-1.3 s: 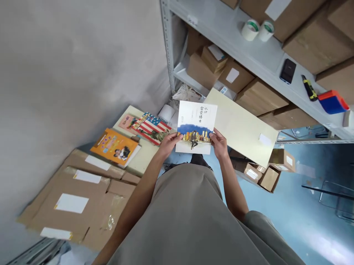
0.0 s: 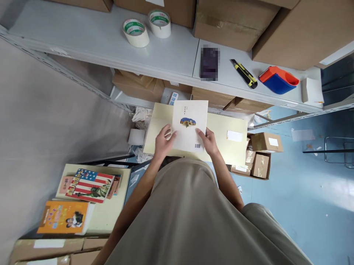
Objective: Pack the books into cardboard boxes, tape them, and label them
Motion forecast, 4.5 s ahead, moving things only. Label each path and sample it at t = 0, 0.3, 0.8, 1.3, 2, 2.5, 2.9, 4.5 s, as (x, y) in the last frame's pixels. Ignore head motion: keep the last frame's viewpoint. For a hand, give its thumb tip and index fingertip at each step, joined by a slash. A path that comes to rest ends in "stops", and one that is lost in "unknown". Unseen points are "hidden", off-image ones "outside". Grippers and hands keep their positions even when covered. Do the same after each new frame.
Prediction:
white book with blue skyline cover: (190, 126) (192, 128) (187, 125) (194, 127) (192, 137) (187, 135) (186, 143) (165, 122)
left hand: (179, 132)/(174, 125) (178, 133)/(178, 132) (188, 131)/(186, 128) (184, 130)/(177, 121) (174, 136)/(171, 133) (171, 142)/(165, 138) (167, 144)/(166, 137) (152, 127)/(156, 123)
right hand: (197, 128)/(195, 131) (204, 131)/(199, 131) (191, 130)/(192, 123) (204, 129)/(200, 130) (207, 139)/(201, 134) (206, 138)/(202, 134) (204, 139)/(200, 135) (172, 124)/(175, 124)

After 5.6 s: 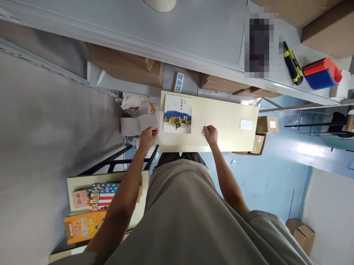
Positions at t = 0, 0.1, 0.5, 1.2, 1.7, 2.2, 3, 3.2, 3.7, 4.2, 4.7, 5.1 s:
white book with blue skyline cover: (178, 115) (178, 115) (178, 115) (178, 115) (178, 115) (178, 115) (178, 115) (178, 115) (177, 116) (177, 115) (214, 99) (226, 132)
translucent white foam wrap sheet: (177, 135) (178, 135) (182, 137) (212, 139) (235, 133) (222, 134) (211, 133) (206, 132) (205, 132) (209, 132) (216, 133) (213, 127)
left hand: (157, 131)/(158, 131) (157, 131)/(158, 131) (157, 134)/(158, 135) (173, 142)/(167, 143) (210, 135)/(208, 135) (190, 135)/(187, 125) (182, 134)/(182, 129) (174, 127)/(177, 123) (171, 112)/(163, 105) (169, 110)/(167, 110) (209, 101)/(206, 98) (226, 126)/(217, 126)
right hand: (204, 127)/(204, 130) (205, 126)/(205, 130) (205, 127)/(207, 133) (239, 133)/(235, 137) (257, 130)/(253, 134) (242, 128)/(243, 132) (189, 136)/(189, 139) (185, 137)/(186, 141) (186, 137)/(188, 143) (185, 135)/(188, 142) (186, 135)/(189, 140) (239, 134)/(230, 138)

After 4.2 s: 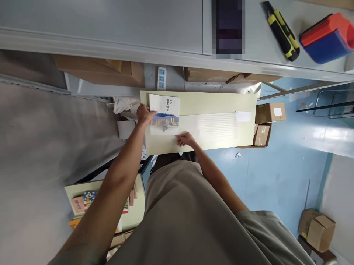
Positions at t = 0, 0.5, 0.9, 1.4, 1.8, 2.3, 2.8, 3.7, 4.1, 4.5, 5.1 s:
white book with blue skyline cover: (164, 115) (195, 93) (218, 128) (213, 126) (213, 127) (213, 127) (213, 123) (216, 127) (214, 127) (212, 127) (193, 128)
translucent white foam wrap sheet: (196, 130) (207, 131) (199, 125) (199, 125) (222, 133) (234, 132) (223, 127) (225, 129) (221, 130) (215, 131) (195, 130)
left hand: (154, 110)/(151, 111) (188, 97)/(184, 94) (214, 123)/(205, 123) (207, 125)/(202, 122) (205, 127)/(203, 124) (206, 126)/(204, 124) (211, 129)/(202, 126) (219, 133)/(214, 129) (221, 140)/(221, 130) (216, 140)/(213, 134) (188, 138)/(187, 144)
right hand: (174, 135)/(178, 142) (175, 135)/(179, 140) (233, 129)/(224, 134) (222, 129)/(221, 130) (238, 131)/(238, 129) (226, 134)/(224, 137) (212, 134)/(210, 135) (222, 119)/(226, 121) (221, 119)/(223, 118) (216, 119)/(215, 115) (185, 118)/(187, 112)

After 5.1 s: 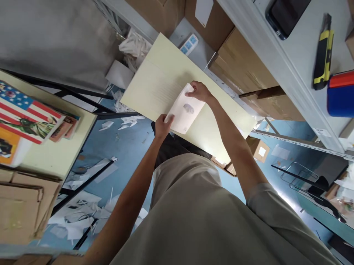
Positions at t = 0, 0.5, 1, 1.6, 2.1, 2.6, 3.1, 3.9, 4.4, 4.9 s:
yellow and black utility knife: (323, 55) (323, 55) (323, 55) (323, 55) (323, 55) (307, 48) (236, 102) (178, 98) (176, 95) (173, 101)
left hand: (173, 115)/(168, 120) (166, 117)/(165, 111) (172, 111)/(179, 104) (173, 114)/(179, 107) (256, 98)/(279, 76) (295, 77)/(335, 39) (175, 103)/(182, 91) (166, 100)/(176, 91) (165, 98)/(176, 91) (165, 97)/(176, 91)
right hand: (184, 96)/(189, 91) (185, 97)/(188, 90) (185, 123)/(184, 117) (186, 131)/(185, 123) (264, 98)/(270, 84) (305, 62)/(307, 51) (234, 110)/(237, 100) (175, 102)/(182, 96) (174, 102)/(180, 93) (171, 107)/(176, 98)

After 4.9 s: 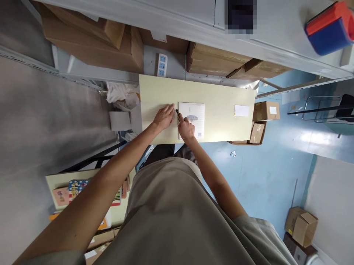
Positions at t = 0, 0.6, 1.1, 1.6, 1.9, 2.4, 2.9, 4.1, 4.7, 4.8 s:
white book with blue skyline cover: (192, 120) (192, 120) (192, 120) (192, 120) (192, 120) (192, 120) (192, 120) (193, 118) (216, 107) (211, 106)
translucent white foam wrap sheet: (192, 122) (192, 122) (192, 122) (192, 122) (192, 122) (192, 122) (192, 122) (193, 119) (214, 108) (209, 108)
yellow and black utility knife: (180, 118) (180, 135) (183, 143) (219, 120) (262, 84) (288, 13) (288, 23) stops
left hand: (171, 119)/(176, 108) (172, 119)/(176, 107) (172, 120)/(175, 107) (195, 121)/(196, 105) (239, 93)/(251, 70) (280, 56)/(318, 13) (201, 95)/(203, 79) (182, 121)/(177, 115) (206, 112)/(197, 113) (205, 109)/(196, 114)
right hand: (182, 123)/(180, 114) (183, 140)/(180, 132) (187, 148)/(183, 143) (218, 128)/(218, 115) (256, 94)/(263, 79) (282, 25)/(279, 23) (259, 60)/(254, 51) (198, 118)/(199, 118) (227, 110)/(217, 109) (222, 109)/(216, 103)

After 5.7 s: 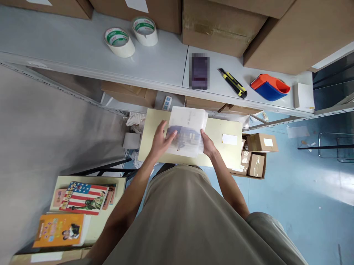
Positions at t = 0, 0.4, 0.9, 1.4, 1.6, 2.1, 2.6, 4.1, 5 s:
white book with blue skyline cover: (185, 132) (185, 130) (182, 139) (175, 137) (166, 136) (156, 130) (157, 128) (157, 138) (157, 138)
translucent white foam wrap sheet: (186, 132) (186, 131) (182, 139) (175, 138) (166, 137) (156, 130) (157, 129) (158, 139) (158, 139)
left hand: (175, 131)/(170, 121) (170, 133)/(171, 128) (187, 147)/(183, 136) (167, 139)/(170, 136) (152, 139)/(157, 132) (148, 133)/(151, 123) unknown
right hand: (200, 127)/(190, 133) (204, 125)/(192, 131) (185, 136)/(182, 142) (181, 138)/(181, 133) (182, 134)/(183, 129) (164, 130)/(164, 129) (163, 131)/(165, 127) outside/(106, 264) outside

